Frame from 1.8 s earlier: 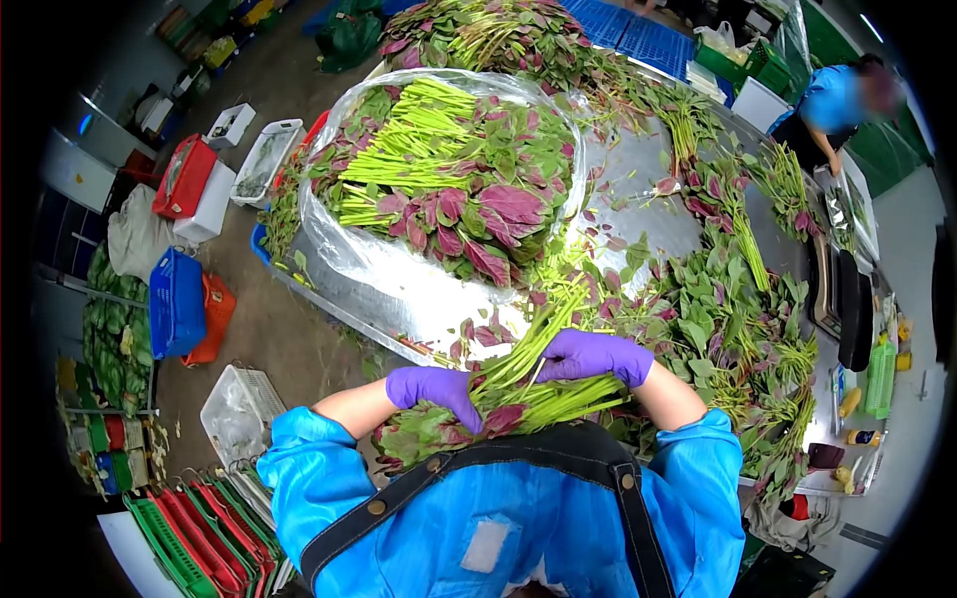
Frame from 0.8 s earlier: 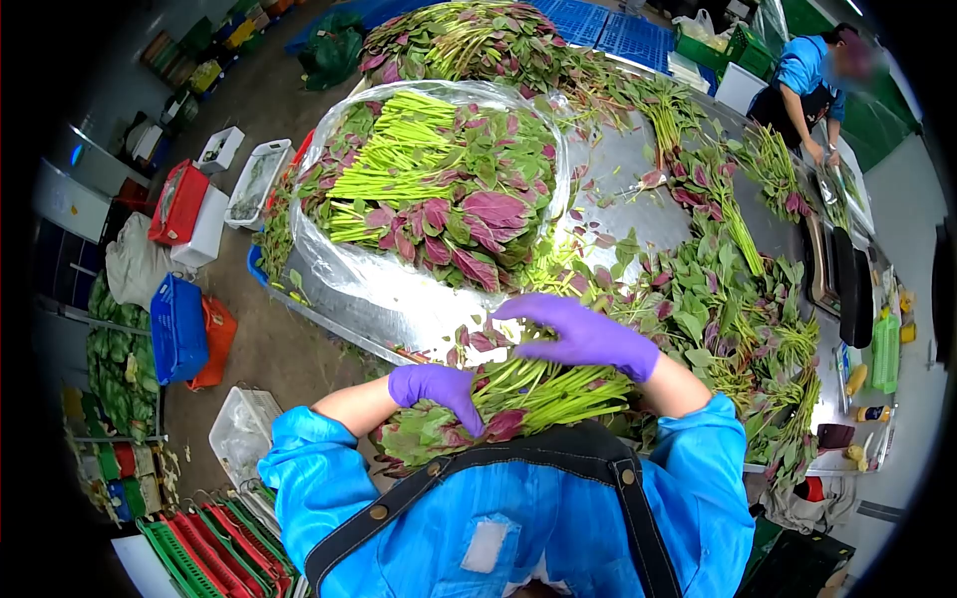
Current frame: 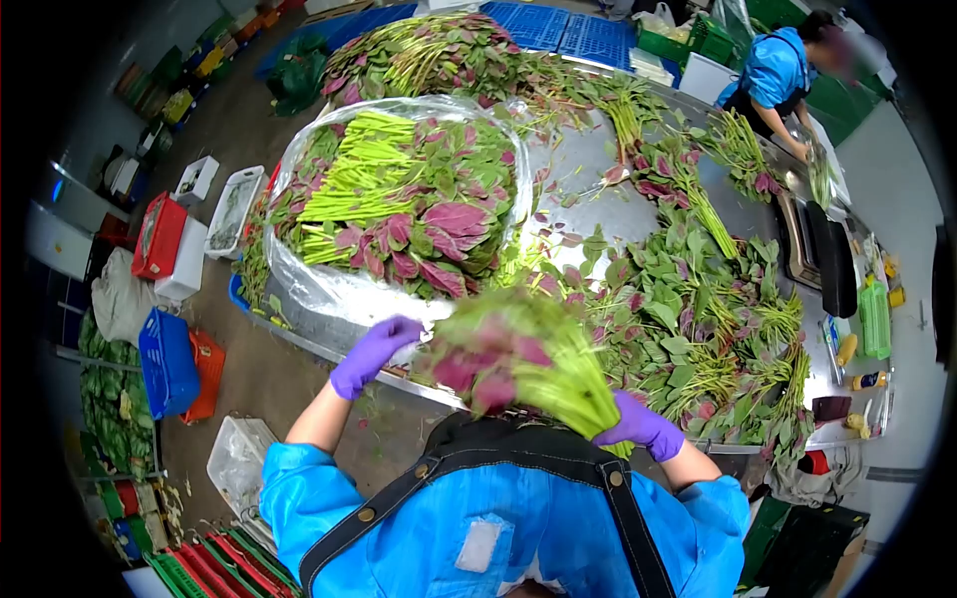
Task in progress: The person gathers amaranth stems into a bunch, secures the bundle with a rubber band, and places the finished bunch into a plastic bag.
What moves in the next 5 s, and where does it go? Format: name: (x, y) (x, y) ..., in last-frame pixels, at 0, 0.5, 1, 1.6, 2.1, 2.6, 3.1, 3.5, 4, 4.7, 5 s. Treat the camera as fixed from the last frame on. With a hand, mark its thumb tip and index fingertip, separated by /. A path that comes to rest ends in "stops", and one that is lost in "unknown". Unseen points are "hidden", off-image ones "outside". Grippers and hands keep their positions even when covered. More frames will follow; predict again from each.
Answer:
amaranth bunch with green stems and purple leaves: (531, 359) (572, 301) (576, 307) (566, 306) (594, 291) (604, 276) (558, 314) (557, 315) (608, 278) (568, 314) (565, 313)
left hand: (416, 337)/(423, 331) (550, 359)/(564, 363) (540, 330)/(564, 344) (544, 361)/(555, 365) (531, 350)/(533, 338) (527, 313)/(538, 301) (531, 369)/(541, 359) (509, 353)/(535, 361) (499, 328)/(503, 316) (528, 379)/(542, 358) (535, 353)/(545, 358)
right hand: (593, 446)/(574, 408) (583, 358)/(578, 345) (597, 350)/(574, 344) (574, 364)/(558, 360) (653, 364)/(641, 346) (672, 333)/(669, 325) (546, 379)/(539, 359) (559, 376)/(542, 363) (685, 367)/(682, 325) (550, 372)/(548, 351) (553, 375)/(547, 360)

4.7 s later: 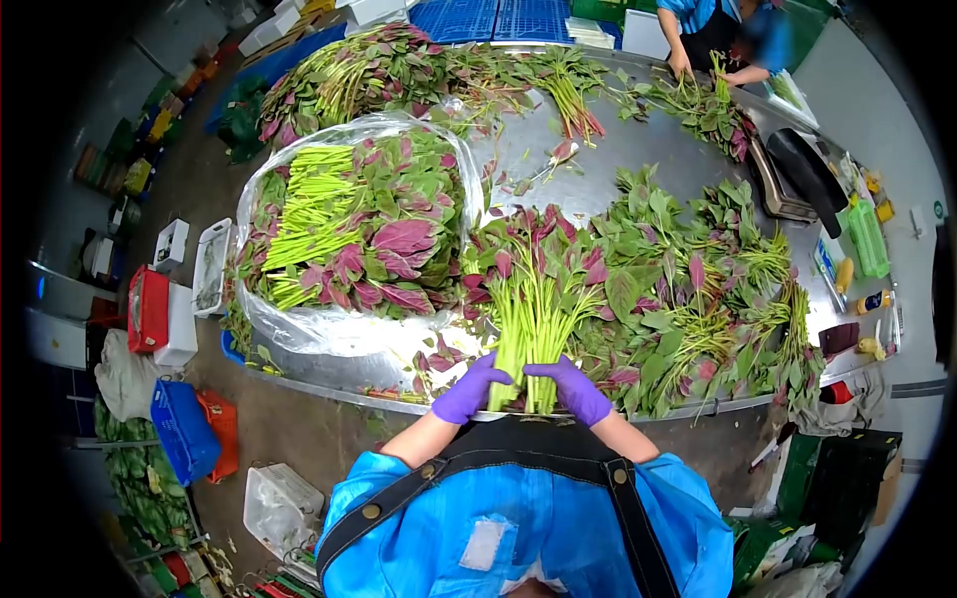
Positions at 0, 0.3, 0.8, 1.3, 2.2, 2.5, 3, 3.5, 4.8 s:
amaranth bunch with green stems and purple leaves: (535, 306) (533, 306) (557, 267) (530, 309) (527, 308) (529, 308) (534, 308) (532, 309) (526, 302)
left hand: (508, 380)/(520, 355) (511, 353)/(524, 354) (440, 330)/(447, 331) (511, 358)/(524, 351) (516, 364)/(538, 356) (518, 356)/(553, 353) (525, 354)/(557, 349) (523, 355)/(556, 352) (532, 365)/(554, 349)
right hand: (528, 369)/(523, 348) (532, 371)/(524, 357) (649, 344)/(647, 306) (532, 375)/(522, 354) (547, 328)/(551, 301) (547, 327)/(550, 313) (579, 346)/(582, 323) (581, 379)/(586, 373) (587, 340)/(583, 333)

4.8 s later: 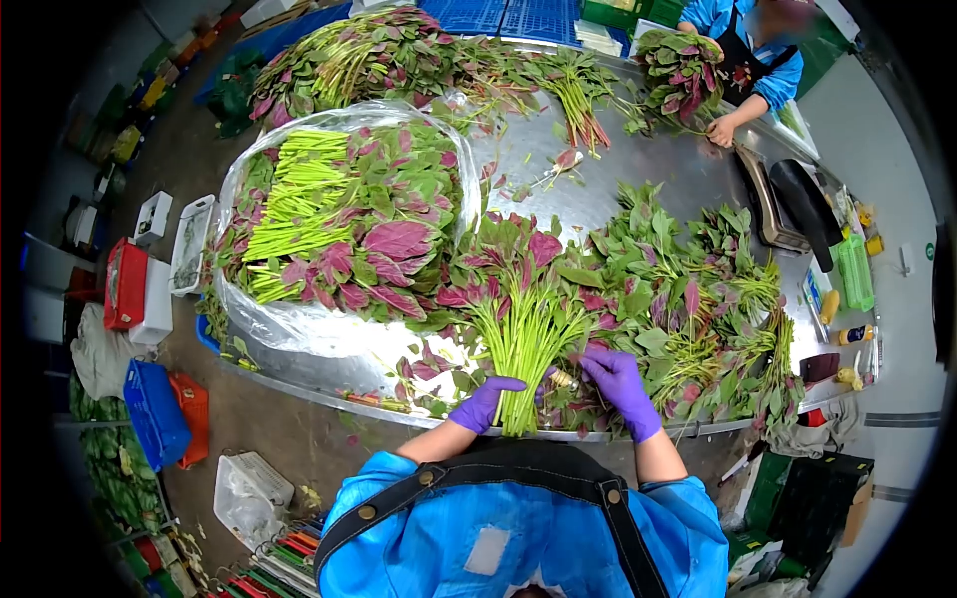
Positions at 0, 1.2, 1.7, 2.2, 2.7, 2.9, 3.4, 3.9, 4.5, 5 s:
amaranth bunch with green stems and purple leaves: (522, 318) (505, 319) (512, 321) (512, 324) (516, 326) (519, 321) (568, 201) (637, 102) (640, 156) (543, 145)
left hand: (524, 384)/(546, 367) (517, 391)/(528, 373) (522, 380)/(538, 377) (507, 372)/(532, 366) (503, 384)/(521, 379) (526, 388)/(537, 381) (623, 300)/(619, 271) (659, 242)/(652, 223) (519, 329)/(519, 303) (358, 323)/(359, 305)
right hand: (583, 364)/(579, 356) (520, 362)/(514, 359) (532, 355)/(530, 329) (573, 410)/(574, 406) (528, 381)/(525, 372) (523, 376)/(531, 350) (593, 280)/(609, 236) (676, 165)/(669, 137) (615, 178)/(607, 144) (313, 255)/(298, 208)

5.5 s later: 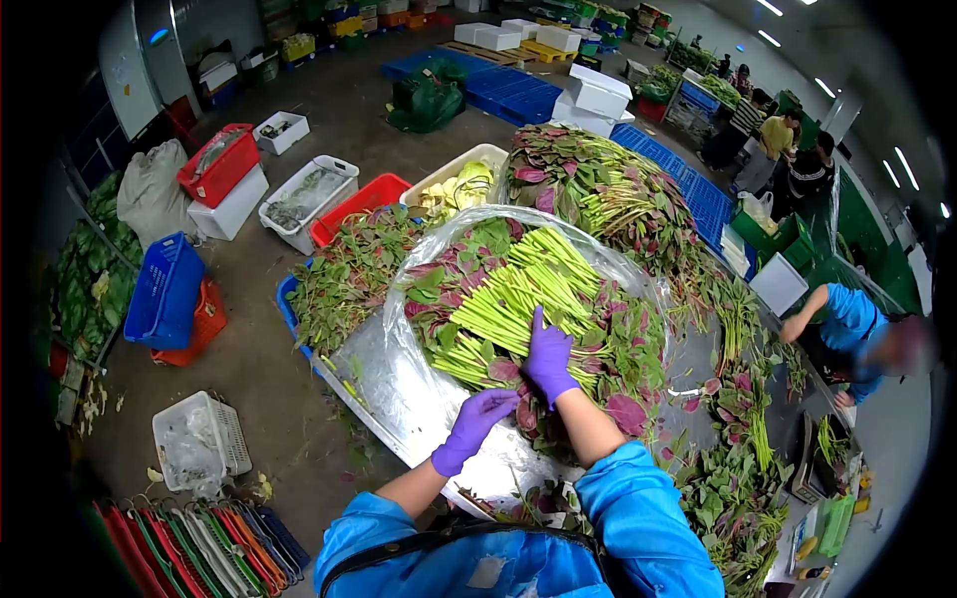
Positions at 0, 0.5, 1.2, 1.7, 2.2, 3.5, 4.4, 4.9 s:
amaranth bunch with green stems and purple leaves: (538, 344) (558, 339) (533, 380) (533, 389) (516, 413) (566, 490) (553, 489) (557, 498)
knife with wooden handle: (641, 539) (641, 539) (641, 539) (641, 539) (641, 539) (641, 539) (659, 529) (635, 504)
left hand: (511, 406)/(515, 393) (534, 349)/(533, 326) (508, 354)/(522, 345) (503, 359)/(513, 352) (484, 408)/(495, 380) (592, 519)/(603, 473) (614, 498)/(612, 483) (613, 502)/(613, 489)
right hand: (533, 357)/(546, 306) (562, 352)/(561, 309) (518, 390)/(534, 326) (512, 357)/(550, 334) (488, 426)/(513, 377) (629, 487)/(657, 452) (655, 527)/(659, 520) (628, 511)/(632, 509)

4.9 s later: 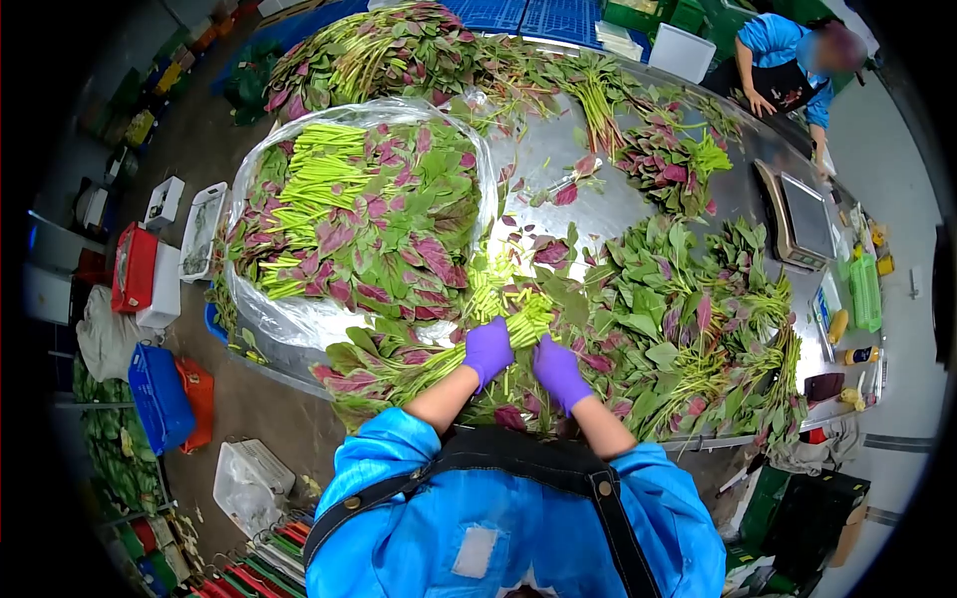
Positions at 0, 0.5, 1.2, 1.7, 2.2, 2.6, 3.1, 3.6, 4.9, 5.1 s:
amaranth bunch with green stems and purple leaves: (434, 363) (431, 362) (474, 373) (498, 377) (511, 378) (502, 369) (456, 386) (460, 402) (469, 427) (471, 431)
knife with wooden handle: (538, 338) (584, 415) (584, 415) (584, 415) (584, 415) (584, 415) (584, 415) (584, 415) hidden hidden
left hand: (508, 345)/(499, 329) (487, 345)/(480, 307) (443, 358)/(462, 365) (490, 417)/(499, 389) (483, 415)/(495, 398) (503, 399)/(515, 371) (415, 431)/(451, 385) (429, 463)/(463, 415) (443, 488)/(482, 436) (440, 486)/(481, 432)
right hand: (534, 348)/(542, 344) (473, 403)/(480, 354) (498, 390)/(484, 382) (516, 404)/(506, 393) (546, 409)/(532, 388) (534, 381)/(520, 365) (458, 444)/(438, 436) (514, 421)/(521, 401) (510, 417)/(504, 356) (548, 424)/(520, 374)

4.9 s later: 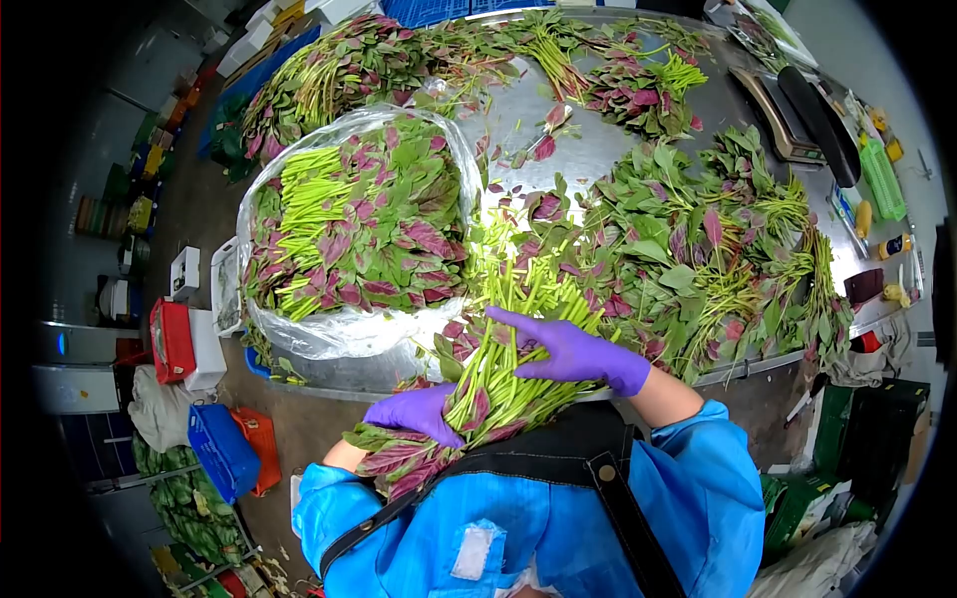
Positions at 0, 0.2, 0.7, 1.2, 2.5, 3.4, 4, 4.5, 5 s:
amaranth bunch with green stems and purple leaves: (478, 389) (481, 391) (482, 386) (483, 381) (581, 247) (540, 264) (527, 274) (550, 250) (566, 252)
left hand: (463, 455)/(498, 397) (463, 454)/(499, 394) (458, 452)/(482, 380) unknown
right hand: (518, 371)/(498, 310) (553, 368)/(513, 323) (550, 379)/(539, 335) (549, 394)/(545, 377) (599, 380)/(580, 349) (565, 309)/(555, 298) (571, 341)/(568, 335) (699, 267)/(682, 243) (801, 253)/(790, 212)

